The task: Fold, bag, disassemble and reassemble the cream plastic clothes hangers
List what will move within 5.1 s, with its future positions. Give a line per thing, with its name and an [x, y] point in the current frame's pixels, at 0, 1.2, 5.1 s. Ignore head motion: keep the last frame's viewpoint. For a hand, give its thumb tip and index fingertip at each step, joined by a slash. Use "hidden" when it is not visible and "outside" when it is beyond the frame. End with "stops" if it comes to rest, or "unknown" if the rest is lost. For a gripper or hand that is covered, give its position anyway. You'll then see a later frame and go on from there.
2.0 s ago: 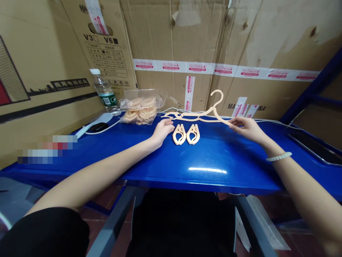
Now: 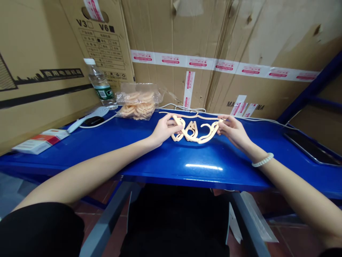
left hand: [184, 127]/[180, 119] [190, 135]/[186, 128] [188, 146]/[190, 139]
right hand: [217, 124]/[218, 119] [203, 144]/[195, 137] unknown

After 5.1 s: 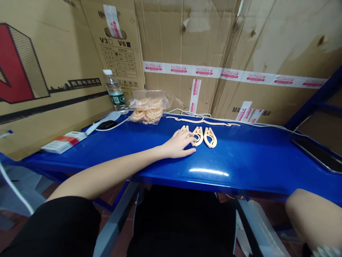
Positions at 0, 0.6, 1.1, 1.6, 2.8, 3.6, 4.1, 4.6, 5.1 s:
cream folding plastic hanger: [203, 121] [203, 121] [203, 121] [203, 121] [220, 109] [201, 118] [199, 117] [201, 116] [204, 147]
left hand: [195, 150]/[196, 143] [195, 150]/[197, 143] [194, 141]/[196, 136] [179, 126]/[180, 124] [179, 124]/[180, 120] [185, 129]/[188, 125] [184, 128]/[186, 126] [184, 126]/[183, 121] [198, 136]/[192, 131]

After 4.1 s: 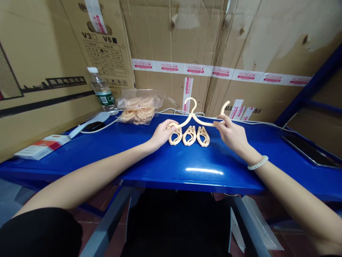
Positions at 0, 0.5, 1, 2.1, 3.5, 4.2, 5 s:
cream folding plastic hanger: [203, 137] [203, 137] [203, 137] [203, 137] [200, 135] [196, 121] [196, 121]
cream folding plastic hanger: [191, 116] [193, 115] [196, 145] [194, 138] [213, 134] [206, 123] [208, 124]
cream folding plastic hanger: [189, 136] [189, 136] [189, 136] hidden [188, 135] [186, 120] [186, 120]
cream folding plastic hanger: [175, 136] [175, 136] hidden hidden [174, 133] [177, 120] [175, 120]
clear plastic bag: [139, 96] [139, 96] [139, 96] [139, 96] [139, 96] [139, 96] [155, 102]
left hand: [176, 127]/[178, 125] [176, 125]/[175, 120] [189, 135]/[185, 130] [189, 139]/[190, 133] [193, 156]/[194, 137] [177, 118]/[184, 108] [173, 113]/[180, 110]
right hand: [219, 127]/[213, 124] [219, 122]/[216, 118] [206, 132]/[211, 131] [200, 143]/[196, 136] [197, 147]/[194, 134] [208, 126]/[203, 125] [220, 124]/[216, 122]

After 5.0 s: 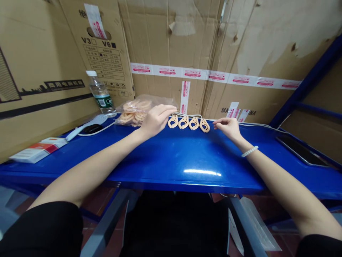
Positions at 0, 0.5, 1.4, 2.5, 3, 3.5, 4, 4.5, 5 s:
cream folding plastic hanger: [205, 126] [205, 126] [210, 131] [208, 163] [199, 159] [203, 158] [198, 157] [191, 156] [185, 173]
clear plastic bag: [152, 104] [205, 137] [193, 144] [189, 148] [192, 142] [194, 142] [178, 158] [172, 158] [170, 160]
left hand: [170, 115]/[178, 112] [181, 148]/[186, 155] [182, 160]/[191, 165] [182, 171]/[193, 154] [182, 170]/[195, 154] [181, 169]/[194, 150] [185, 153]/[189, 147] [171, 138]/[175, 135] [172, 140]/[176, 138]
right hand: [217, 125]/[212, 124] [216, 120]/[215, 124] [216, 132]/[209, 128] [232, 181]/[217, 171] [205, 176]/[202, 175] [211, 179]/[208, 177] [207, 172]/[206, 173] [202, 171]/[204, 174] [199, 199]/[203, 197]

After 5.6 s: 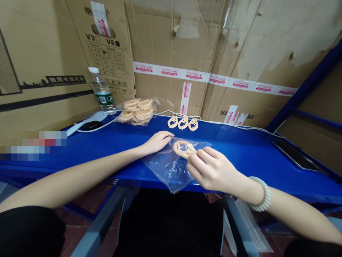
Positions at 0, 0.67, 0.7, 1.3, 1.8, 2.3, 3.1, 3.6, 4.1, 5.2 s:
cream folding plastic hanger: [193, 124] [193, 124] [193, 124] [192, 125] [205, 132] [205, 170] [178, 144] stops
cream folding plastic hanger: [185, 150] [180, 143] [180, 143] [178, 146] stops
cream folding plastic hanger: [183, 123] [183, 123] [183, 123] [183, 123] [183, 123] [183, 123] [183, 123] [184, 123] [206, 133] [169, 160]
clear plastic bag: [172, 163] [175, 159] [175, 159] [183, 157] [179, 156] [175, 156] [175, 155] [176, 159] [175, 159] [173, 156]
left hand: [171, 137]/[175, 137] [172, 137]/[175, 135] [172, 137]/[175, 134] [176, 166]/[185, 154] [196, 180]/[195, 170] [188, 172]/[190, 168] [187, 174]/[188, 168] [182, 183]/[188, 182] [179, 188]/[186, 184] [179, 187]/[185, 187]
right hand: [189, 163]/[193, 168] [189, 149]/[191, 154] [190, 148]/[192, 154] [201, 128]/[189, 121] [215, 131]/[212, 132] [228, 183]/[218, 182] [195, 142]/[194, 145] [191, 126]/[182, 119] [218, 133]/[210, 130] [184, 172]/[183, 174]

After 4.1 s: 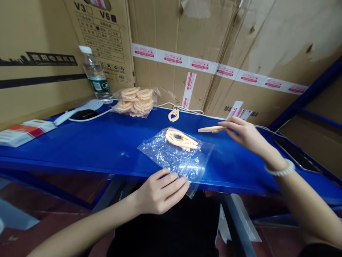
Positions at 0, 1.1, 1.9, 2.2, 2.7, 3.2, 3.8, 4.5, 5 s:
cream folding plastic hanger: [212, 129] [171, 157] [164, 153] stops
cream folding plastic hanger: [174, 114] [174, 114] [174, 116] [183, 121] [210, 166] [196, 168] [183, 170] [166, 154] [164, 153]
left hand: [181, 186]/[188, 183] [181, 185]/[187, 185] [181, 186]/[187, 183] [179, 186]/[185, 186] [178, 186]/[184, 189] [179, 187]/[185, 187] [180, 184]/[184, 189] [181, 185]/[186, 187] [177, 185]/[179, 189]
right hand: [224, 130]/[216, 126] [187, 170]/[185, 172] [180, 117]/[170, 113] [190, 125]/[187, 122] [238, 172]/[223, 164] [210, 183]/[215, 191] [197, 195]/[201, 198] [187, 165]/[186, 169] [198, 167]/[190, 150]

